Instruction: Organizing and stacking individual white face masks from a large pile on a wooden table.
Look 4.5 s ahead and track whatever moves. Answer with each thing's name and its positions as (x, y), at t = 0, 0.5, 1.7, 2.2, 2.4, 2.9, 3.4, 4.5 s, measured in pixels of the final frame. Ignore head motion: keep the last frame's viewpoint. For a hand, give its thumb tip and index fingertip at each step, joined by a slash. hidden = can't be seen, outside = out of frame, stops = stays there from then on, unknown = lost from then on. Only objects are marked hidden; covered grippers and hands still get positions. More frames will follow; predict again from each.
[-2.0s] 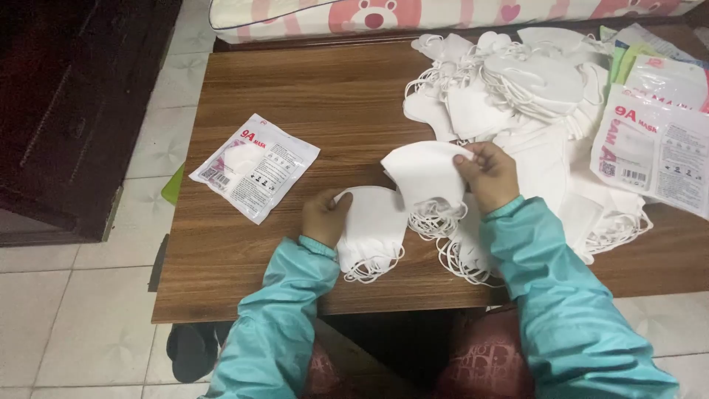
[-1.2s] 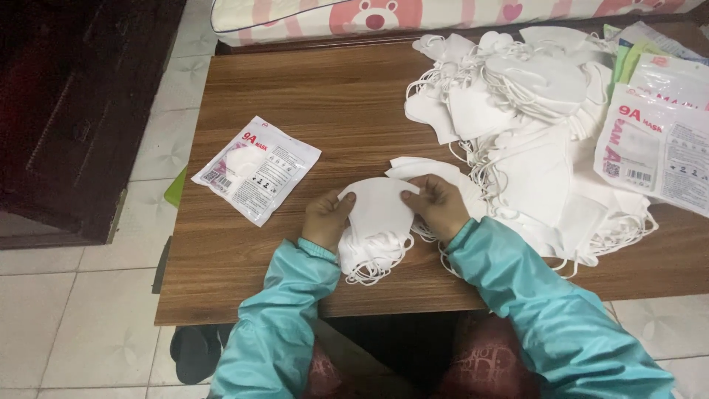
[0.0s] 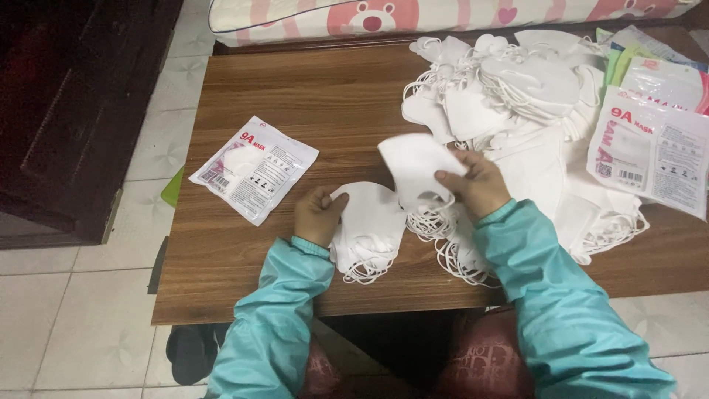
stack of white face masks: (367, 226) (369, 234) (313, 179) (363, 219) (365, 218) (362, 228) (367, 218) (365, 221)
white face mask: (419, 170) (380, 206) hidden hidden hidden hidden hidden hidden
small bunch of white face masks: hidden hidden (384, 234) (437, 196) hidden hidden hidden hidden
white face mask: hidden hidden hidden hidden (443, 192) (386, 223) (374, 214) hidden
left hand: (343, 196)/(341, 189) (354, 199)/(344, 189) (283, 169)/(275, 162) (340, 199)/(338, 185) (348, 198)/(341, 191) (359, 203)/(354, 195) (350, 198)/(348, 188) (354, 205)/(355, 197)
right hand: (433, 174)/(445, 157) (396, 209)/(399, 193) (390, 234)/(391, 200) (445, 190)/(456, 168) (451, 171)/(458, 160) (400, 208)/(402, 201) (387, 208)/(392, 176) (429, 198)/(432, 184)

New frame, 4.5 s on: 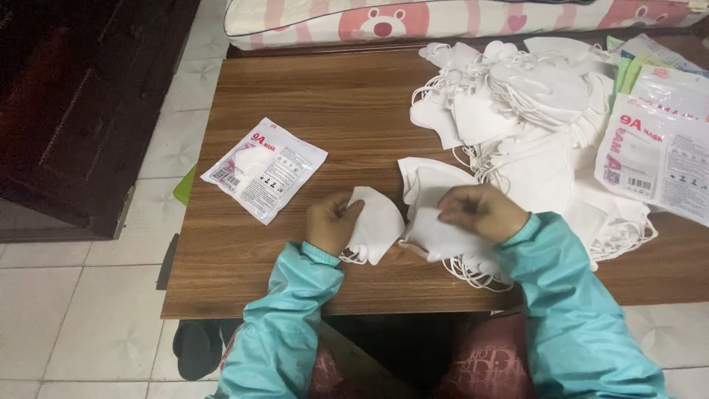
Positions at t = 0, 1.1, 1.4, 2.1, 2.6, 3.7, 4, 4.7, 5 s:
stack of white face masks: (372, 224) (387, 240) stops
white face mask: (440, 231) (390, 236) hidden hidden hidden hidden hidden hidden hidden
white face mask: hidden hidden hidden (442, 191) (442, 196) (389, 235) hidden hidden hidden
right hand: (436, 203)/(440, 189) (418, 205)/(413, 198) (448, 202)/(458, 175) (449, 203)/(459, 177) (452, 192)/(456, 175) (391, 232)/(394, 225) (428, 200)/(427, 186) (446, 202)/(455, 175) (448, 199)/(455, 176)

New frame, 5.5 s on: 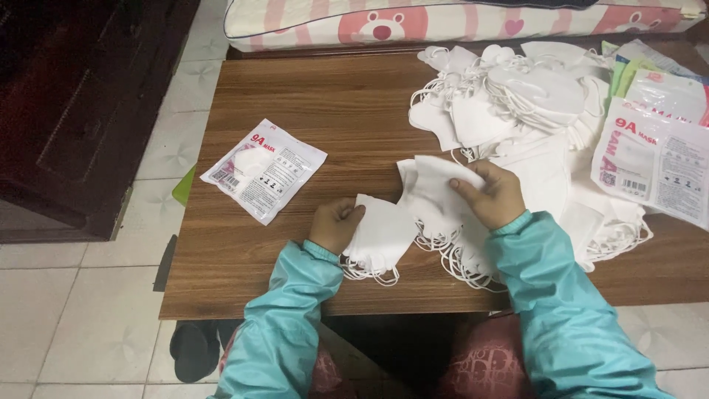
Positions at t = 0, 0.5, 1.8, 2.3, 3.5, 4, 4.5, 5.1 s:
white face mask: (443, 188) (396, 230) hidden hidden hidden hidden hidden hidden
white face mask: hidden hidden (443, 183) (439, 200) (391, 225) (388, 224) (390, 230) (394, 236)
left hand: (360, 209)/(361, 206) (361, 209)/(363, 207) (362, 209)/(360, 204) (365, 210)/(360, 204) (370, 208)/(371, 206) (362, 206)/(369, 206) (362, 208)/(367, 208) (378, 214)/(367, 209)
right hand: (450, 181)/(456, 172) (401, 224)/(401, 217) (452, 180)/(461, 168) (455, 184)/(453, 181) (400, 215)/(397, 199) (401, 217)/(399, 196) (407, 208)/(407, 202) (403, 216)/(399, 208)

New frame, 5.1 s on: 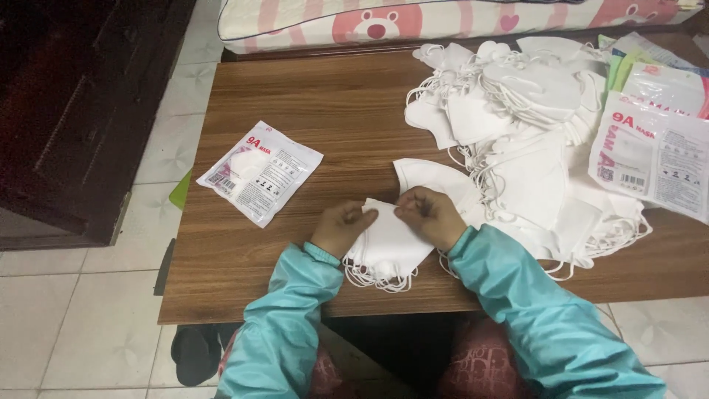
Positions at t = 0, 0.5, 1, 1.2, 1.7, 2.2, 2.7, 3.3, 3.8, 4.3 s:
stack of white face masks: (387, 242) (383, 236) (379, 238) (377, 240) (379, 234) (377, 232) (376, 232) (382, 235) (371, 223) (371, 224)
white face mask: hidden (426, 183) (432, 174) (411, 199) (382, 224) hidden hidden hidden hidden hidden
white face mask: hidden hidden hidden hidden hidden (422, 185) (422, 198) (391, 222) (371, 205) hidden
left hand: (375, 213)/(364, 207) (359, 211)/(360, 192) (362, 212)/(363, 210) (363, 204)/(361, 207) (360, 208)/(356, 210) (356, 202)/(352, 203) (353, 201)/(355, 207) (359, 206)/(365, 211) (334, 194)/(341, 191) (343, 194)/(348, 198)
right hand: (400, 214)/(396, 206) (432, 193)/(447, 163) (458, 163)/(461, 153) (431, 184)/(435, 174) (434, 186)/(432, 176) (440, 194)/(451, 171) (438, 187)/(439, 177) (408, 207)/(409, 200) (426, 183)/(435, 162) (452, 170)/(457, 161)

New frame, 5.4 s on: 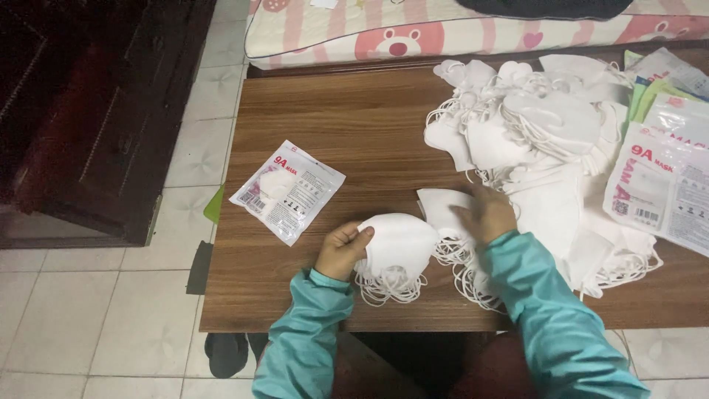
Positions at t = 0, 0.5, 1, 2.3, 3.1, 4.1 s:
white face mask: (445, 211) (451, 219) (416, 242) hidden hidden hidden
white face mask: hidden hidden hidden (449, 222) (422, 244) (417, 253)
right hand: (452, 209)/(465, 186) (471, 205)/(474, 196) (434, 228)/(436, 220) (463, 212)/(464, 201) (434, 224)/(434, 217) (433, 234)/(429, 227)

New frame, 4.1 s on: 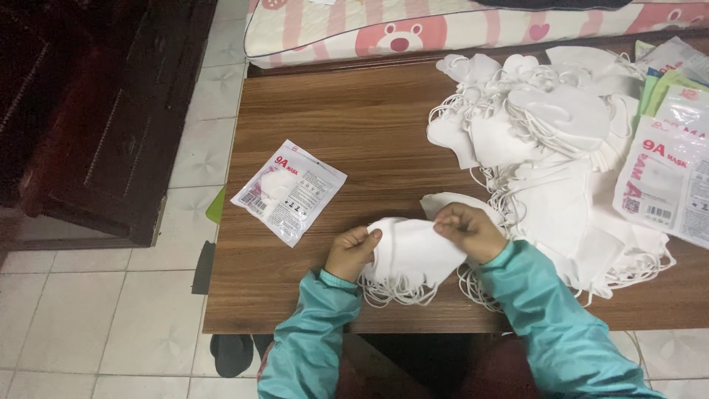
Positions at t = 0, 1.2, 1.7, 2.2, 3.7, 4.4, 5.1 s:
white face mask: hidden (452, 217) (464, 225) (406, 243) hidden hidden hidden
white face mask: hidden hidden hidden hidden (447, 215) (447, 215) (419, 248)
left hand: (375, 234)/(379, 235) (374, 232)/(372, 221) (373, 229)/(373, 223) (382, 234)/(379, 228) stops
right hand: (437, 229)/(434, 222) (469, 215)/(473, 190) (482, 210)/(484, 198) (426, 229)/(430, 223) (451, 214)/(457, 196) (454, 222)/(470, 192) (418, 249)/(421, 235)

